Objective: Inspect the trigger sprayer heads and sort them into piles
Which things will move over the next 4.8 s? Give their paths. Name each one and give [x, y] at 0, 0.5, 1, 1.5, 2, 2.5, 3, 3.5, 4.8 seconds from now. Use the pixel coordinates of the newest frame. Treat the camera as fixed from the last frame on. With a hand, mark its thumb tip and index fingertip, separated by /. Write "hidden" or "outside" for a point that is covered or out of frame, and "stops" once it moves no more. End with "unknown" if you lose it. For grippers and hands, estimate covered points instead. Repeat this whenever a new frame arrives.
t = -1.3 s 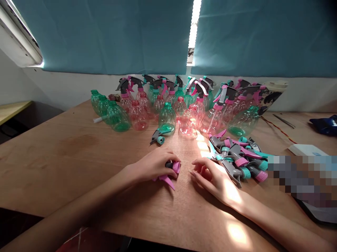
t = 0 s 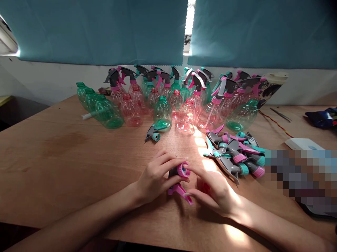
pink and gray sprayer head: [179, 178] [181, 178] [181, 176] [180, 175] [185, 176] [193, 166] [198, 159] [197, 160] [190, 157]
left hand: [187, 176]/[189, 162] [187, 176]/[193, 162] [185, 175]/[192, 162] [185, 175]/[189, 161] [186, 176]/[193, 162] [191, 163]/[198, 153] [194, 159]/[201, 151] [194, 161]/[202, 155] [193, 160]/[197, 150]
right hand: [189, 192]/[184, 168] [186, 189]/[184, 167] [189, 187]/[188, 176] [188, 185]/[186, 167] [185, 187]/[186, 170] [192, 173]/[193, 159] [196, 169]/[195, 154] [198, 171]/[194, 156] [199, 155]/[199, 153]

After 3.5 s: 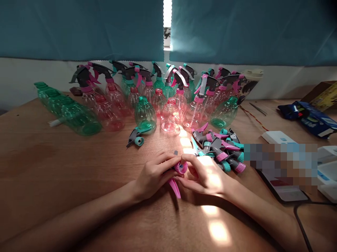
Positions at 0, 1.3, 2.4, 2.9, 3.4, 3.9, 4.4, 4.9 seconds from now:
pink and gray sprayer head: [177, 172] [172, 167] [177, 171] [176, 170] [175, 169] [174, 167] stops
left hand: [178, 169]/[185, 162] [178, 167]/[181, 155] [179, 171]/[185, 157] [179, 171]/[185, 154] [179, 171]/[185, 153] [178, 167]/[183, 150] [178, 166]/[182, 145] [178, 166]/[182, 150]
right hand: [182, 179]/[177, 163] [183, 161]/[184, 158] [179, 173]/[190, 172] [188, 173]/[187, 165] [191, 168]/[184, 159] [186, 164]/[178, 151] [181, 162]/[180, 146] [184, 163]/[181, 150]

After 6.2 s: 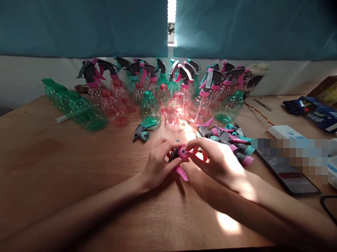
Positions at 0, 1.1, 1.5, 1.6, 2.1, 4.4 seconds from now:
pink and gray sprayer head: [179, 156] [238, 132] hidden hidden hidden hidden
teal and gray sprayer head: hidden [225, 160] [225, 160] [225, 160] [220, 165] [208, 168]
left hand: [184, 157]/[186, 146] [241, 135]/[239, 125] unknown
right hand: [188, 152]/[186, 150] [270, 173]/[264, 167] [218, 150]/[224, 126] [215, 154]/[219, 129] [217, 142]/[219, 124] [279, 125]/[272, 136]

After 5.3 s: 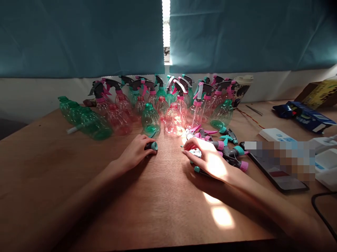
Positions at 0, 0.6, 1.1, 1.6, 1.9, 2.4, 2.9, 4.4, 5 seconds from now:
teal and gray sprayer head: [151, 146] [180, 149] [180, 150] [183, 152] [183, 151] [182, 152] [185, 153] [186, 151] [182, 150]
left hand: [156, 150]/[157, 143] [183, 155]/[185, 148] [181, 156]/[187, 147] [183, 159]/[189, 150] [183, 158]/[189, 149] [182, 159]/[187, 148] [185, 160]/[191, 151] [184, 158]/[189, 150] [180, 156]/[187, 147]
right hand: [185, 153]/[184, 153] [192, 152]/[190, 147] [190, 154]/[190, 144] [192, 154]/[189, 147] [190, 155]/[189, 150] [192, 153]/[185, 153] [192, 154]/[187, 156] [193, 153]/[192, 156] [192, 151]/[192, 146]

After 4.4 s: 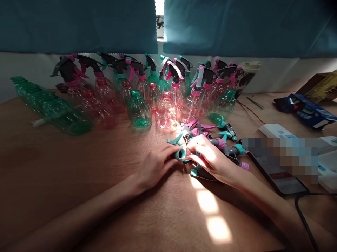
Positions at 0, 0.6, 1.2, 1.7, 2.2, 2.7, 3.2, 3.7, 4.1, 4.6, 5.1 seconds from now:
teal and gray sprayer head: [179, 152] [175, 151] [179, 156] [184, 160] [185, 161] [184, 160] [185, 162] [183, 160] [185, 161] [180, 158] [180, 157]
left hand: [177, 159]/[183, 150] [173, 158]/[180, 147] [178, 164]/[186, 151] [183, 169]/[192, 155] [182, 169]/[191, 155] [182, 168]/[191, 155] [185, 169]/[191, 158] [186, 168]/[191, 158] [186, 168]/[191, 158] [181, 166]/[189, 154] [181, 167]/[186, 155]
right hand: [187, 155]/[187, 159] [187, 154]/[187, 148] [186, 157]/[185, 158] [184, 157]/[185, 164] [197, 147]/[193, 140] [195, 164]/[186, 148] [196, 165]/[184, 150] [191, 164]/[183, 145] [192, 163]/[185, 144] [186, 162]/[181, 150] [191, 155]/[191, 145]

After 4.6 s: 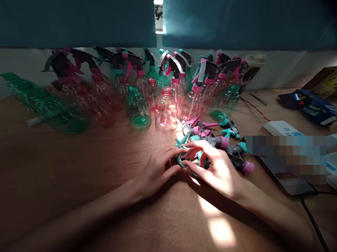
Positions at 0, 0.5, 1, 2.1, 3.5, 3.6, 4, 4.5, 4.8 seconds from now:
teal and gray sprayer head: [181, 158] [181, 157] [132, 152] [197, 138] hidden hidden hidden hidden hidden
teal and gray sprayer head: [207, 175] [207, 175] [207, 175] [207, 175] [220, 179] [221, 180] [228, 188] [213, 191] [212, 193]
left hand: [182, 166]/[190, 154] [182, 167]/[188, 155] [135, 162]/[142, 147] [198, 141]/[210, 133] [213, 182]/[212, 167] [219, 196]/[216, 172] [230, 202]/[226, 179] [233, 215]/[202, 191] [217, 204]/[207, 200]
right hand: [188, 162]/[182, 149] [193, 155]/[193, 144] [190, 161]/[187, 157] [261, 130]/[251, 130] [204, 142]/[207, 120] [212, 147]/[212, 124] [251, 175]/[245, 170] [234, 185]/[231, 165] [236, 163]/[236, 146]

